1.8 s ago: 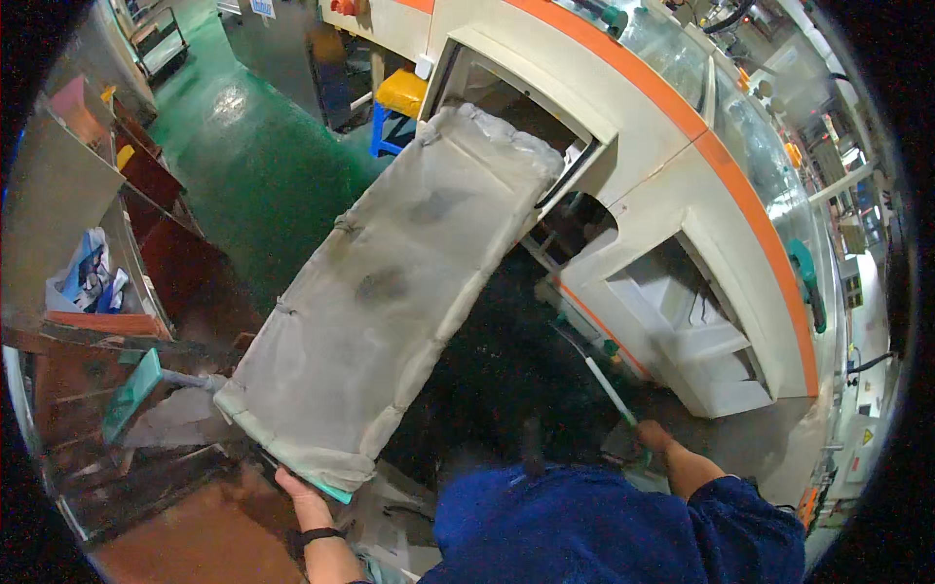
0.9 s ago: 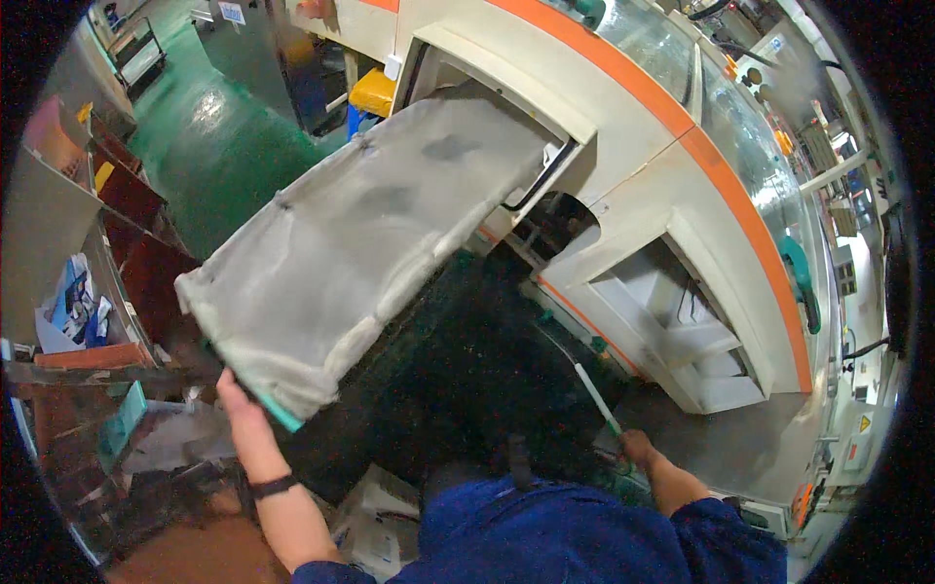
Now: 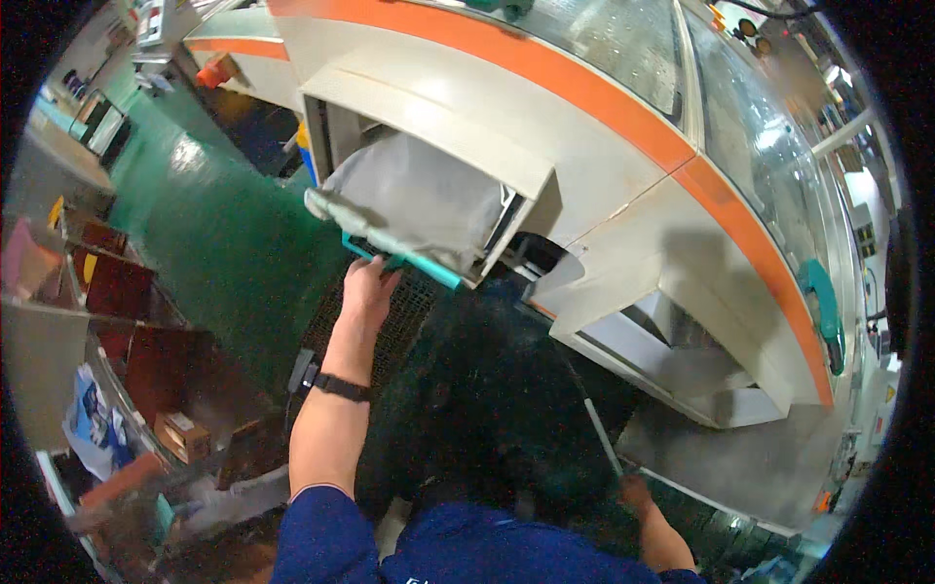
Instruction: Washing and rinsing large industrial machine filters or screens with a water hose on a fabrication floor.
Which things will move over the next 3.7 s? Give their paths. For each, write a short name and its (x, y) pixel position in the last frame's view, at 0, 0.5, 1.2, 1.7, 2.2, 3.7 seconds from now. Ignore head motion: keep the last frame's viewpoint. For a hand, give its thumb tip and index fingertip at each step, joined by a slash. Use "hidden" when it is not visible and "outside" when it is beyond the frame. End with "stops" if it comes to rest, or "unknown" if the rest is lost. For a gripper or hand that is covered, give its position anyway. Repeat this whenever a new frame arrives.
white mesh filter tray with teal handle: (412, 201) (412, 174) stops
green hose with white nozzle: (609, 450) (578, 447) (541, 458) (493, 433) (480, 425) (471, 431)
left hand: (377, 256)/(379, 253) (417, 192)/(417, 189) (472, 361)/(507, 368) (450, 326)/(474, 338) (434, 314)/(449, 328) (436, 358)/(414, 322)
right hand: (617, 492)/(621, 484) (592, 481)/(595, 482) (557, 491)/(560, 485) (501, 469)/(507, 462) (489, 458)/(496, 452) (492, 469)/(495, 470)

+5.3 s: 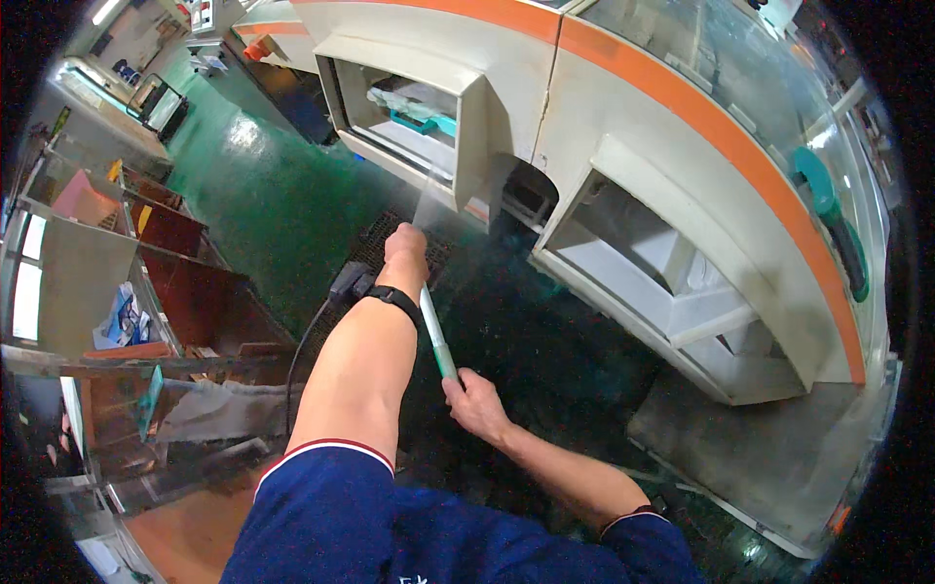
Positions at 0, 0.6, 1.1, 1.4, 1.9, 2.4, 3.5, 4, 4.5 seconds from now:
green hose with white nozzle: (440, 347) (432, 345) (430, 347) (424, 346) (455, 347) (445, 334) (439, 353) (577, 400) (574, 393)
left hand: (423, 273)/(413, 246) (421, 268)/(412, 253) (421, 278)/(399, 250) (413, 275)/(392, 249) (437, 266)/(422, 266) (423, 267)/(416, 247) (429, 247)/(427, 254) (581, 270)/(587, 287) (608, 281)/(608, 298)
right hand: (449, 379)/(454, 387) (442, 380)/(450, 388) (439, 380)/(447, 387) (437, 379)/(445, 386) (456, 383)/(462, 390) (452, 366)/(457, 374) (446, 390)/(448, 399) (571, 440)/(562, 447) (569, 426)/(561, 433)

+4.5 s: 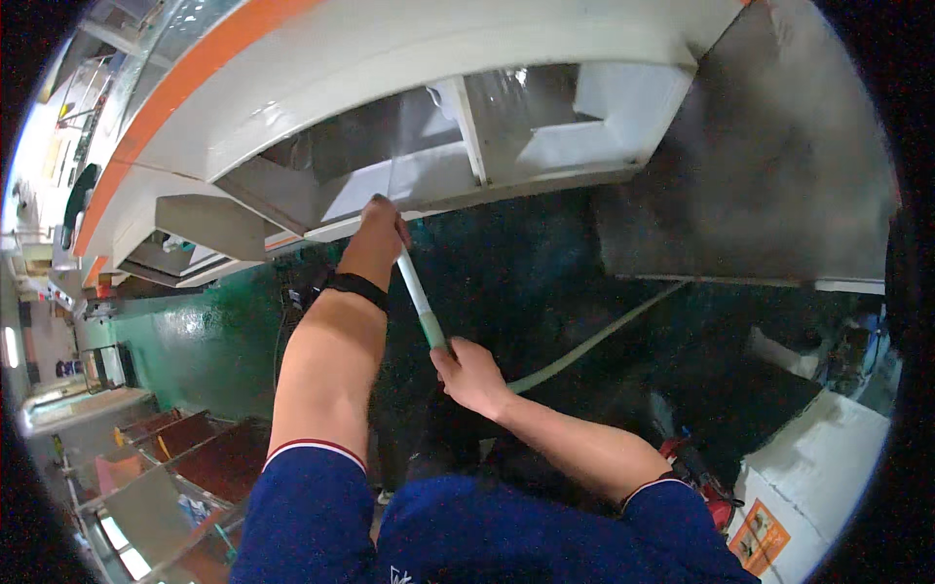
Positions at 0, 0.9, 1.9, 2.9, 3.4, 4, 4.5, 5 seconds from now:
green hose with white nozzle: (427, 314) (411, 219) (434, 212) (573, 291) (556, 259) stops
left hand: (380, 197)/(392, 209) (372, 127)/(375, 134) (397, 112)/(403, 121) (540, 164)/(555, 183) (526, 139)/(537, 152) (521, 137)/(529, 149) stops
right hand: (435, 351)/(445, 359) (429, 250)/(435, 264) (455, 250)/(460, 254) (584, 335)/(574, 343) (580, 294)/(572, 309) (576, 293)/(569, 306) (576, 295)/(569, 307) (582, 290)/(572, 304)

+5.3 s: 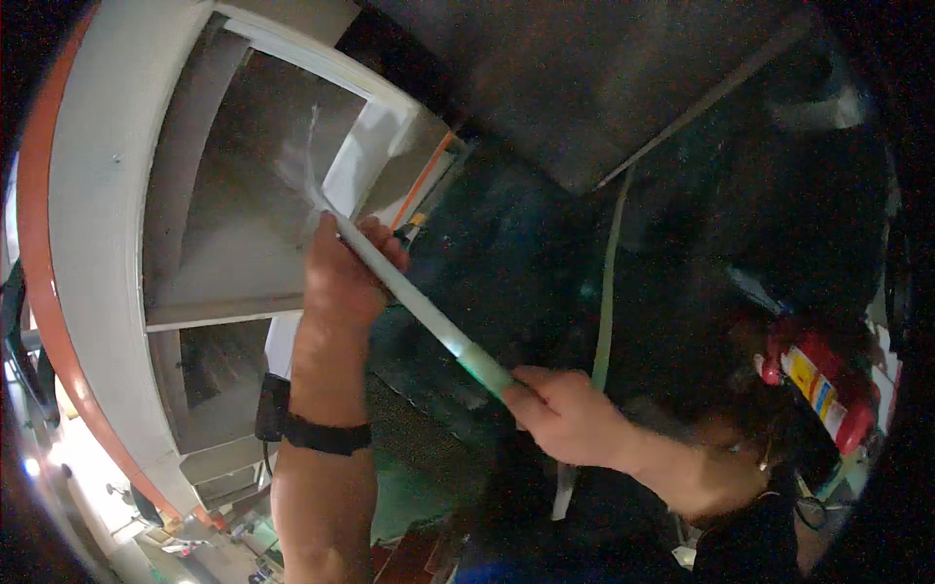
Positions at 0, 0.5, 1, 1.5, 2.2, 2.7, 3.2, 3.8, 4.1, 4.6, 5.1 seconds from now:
white mesh filter tray with teal handle: hidden hidden outside outside outside outside outside (492, 558) (492, 549) (450, 565) (424, 568)
green hose with white nozzle: (460, 347) (521, 385) (441, 376) (452, 326) (464, 358) (479, 335) (501, 337) (511, 392) (513, 376) (506, 385) (513, 361)
left hand: (327, 212)/(370, 220) (434, 396)/(445, 404) (387, 486)/(400, 486) outside outside outside outside outside outside outside outside
right hand: (508, 390)/(515, 399) (556, 408)/(573, 407) (479, 392)/(489, 384) (481, 317)/(484, 302) (480, 351)/(499, 351) (507, 334)/(512, 319) (546, 327)/(546, 315) (538, 399)/(570, 403) (544, 393)/(563, 383) (536, 390)/(557, 393) (554, 365)/(571, 363)

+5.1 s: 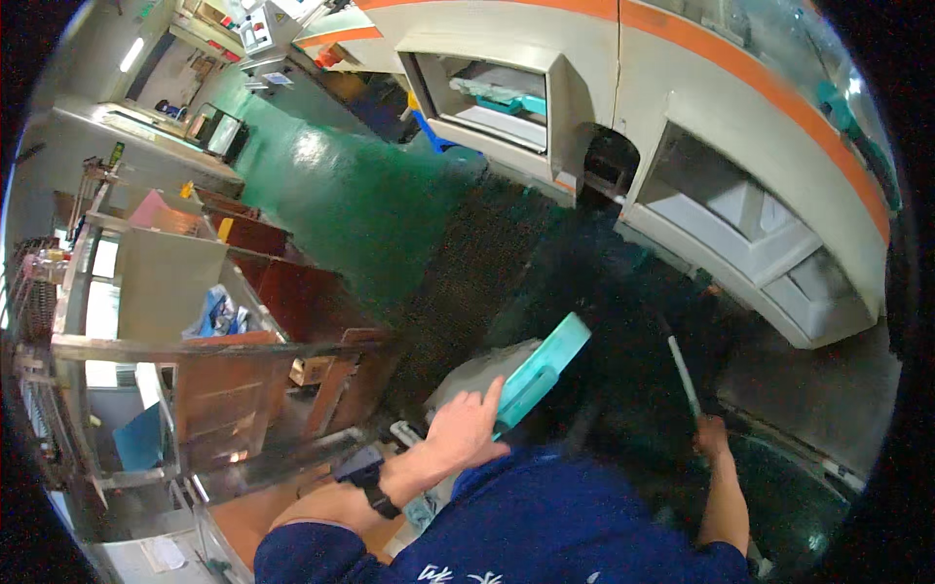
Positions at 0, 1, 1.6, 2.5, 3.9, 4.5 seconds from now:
white mesh filter tray with teal handle: (489, 380) (711, 286) (703, 284) (702, 277) (699, 275) (700, 268)
green hose with white nozzle: (691, 394) (790, 406) (753, 379) (718, 388) (779, 366) (775, 365)
left hand: (506, 440)/(500, 375) (697, 277)/(702, 234) (691, 266)/(696, 227) (687, 264)/(691, 224) (680, 259)/(681, 219) (678, 253)/(684, 213)
right hand: (701, 422)/(698, 430) (801, 436)/(796, 444) (766, 405)/(762, 416) (731, 420)/(730, 427) (790, 392)/(784, 408) (784, 397)/(782, 413)

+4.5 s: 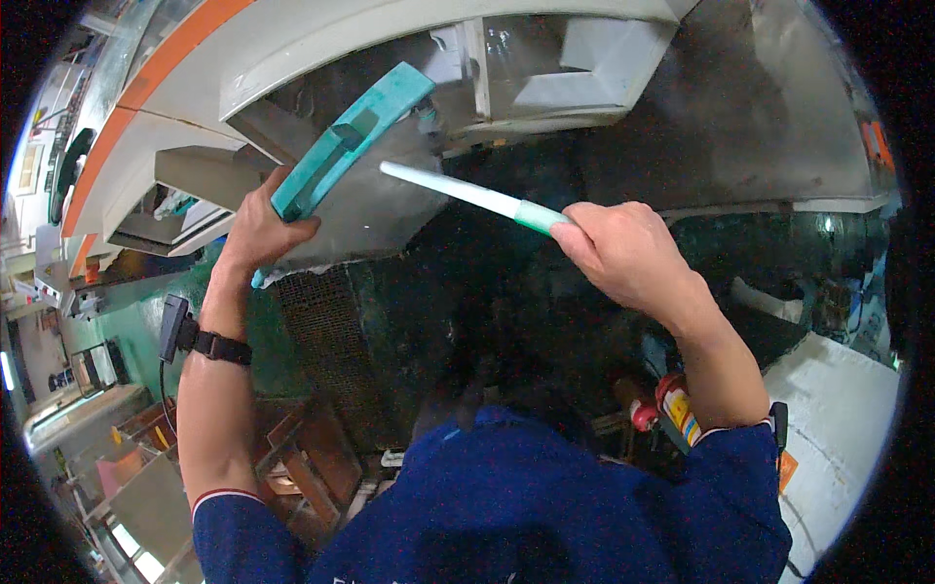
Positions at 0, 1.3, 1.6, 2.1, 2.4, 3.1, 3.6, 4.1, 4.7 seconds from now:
white mesh filter tray with teal handle: (368, 193) (387, 188) (381, 192) (394, 184) (384, 189) (377, 195) (368, 217) (283, 356) (357, 430)
green hose with white nozzle: (514, 209) (482, 238) (504, 204) (528, 192) (494, 230) (462, 276) (491, 257) (493, 260) (456, 299)
left hand: (309, 220)/(295, 178) (324, 211)/(309, 167) (323, 212)/(309, 167) (319, 215)/(305, 168) (318, 216)/(304, 171) (321, 218)/(306, 179) (313, 273)/(292, 233) (249, 472)/(211, 451) outside
right hand: (562, 232)/(588, 243) (536, 250)/(558, 256) (542, 222)/(568, 230) (554, 211)/(568, 217) (524, 250)/(547, 253) (490, 289)/(509, 290) (513, 274)/(524, 274) (511, 264)/(528, 270) (486, 321)/(490, 311)

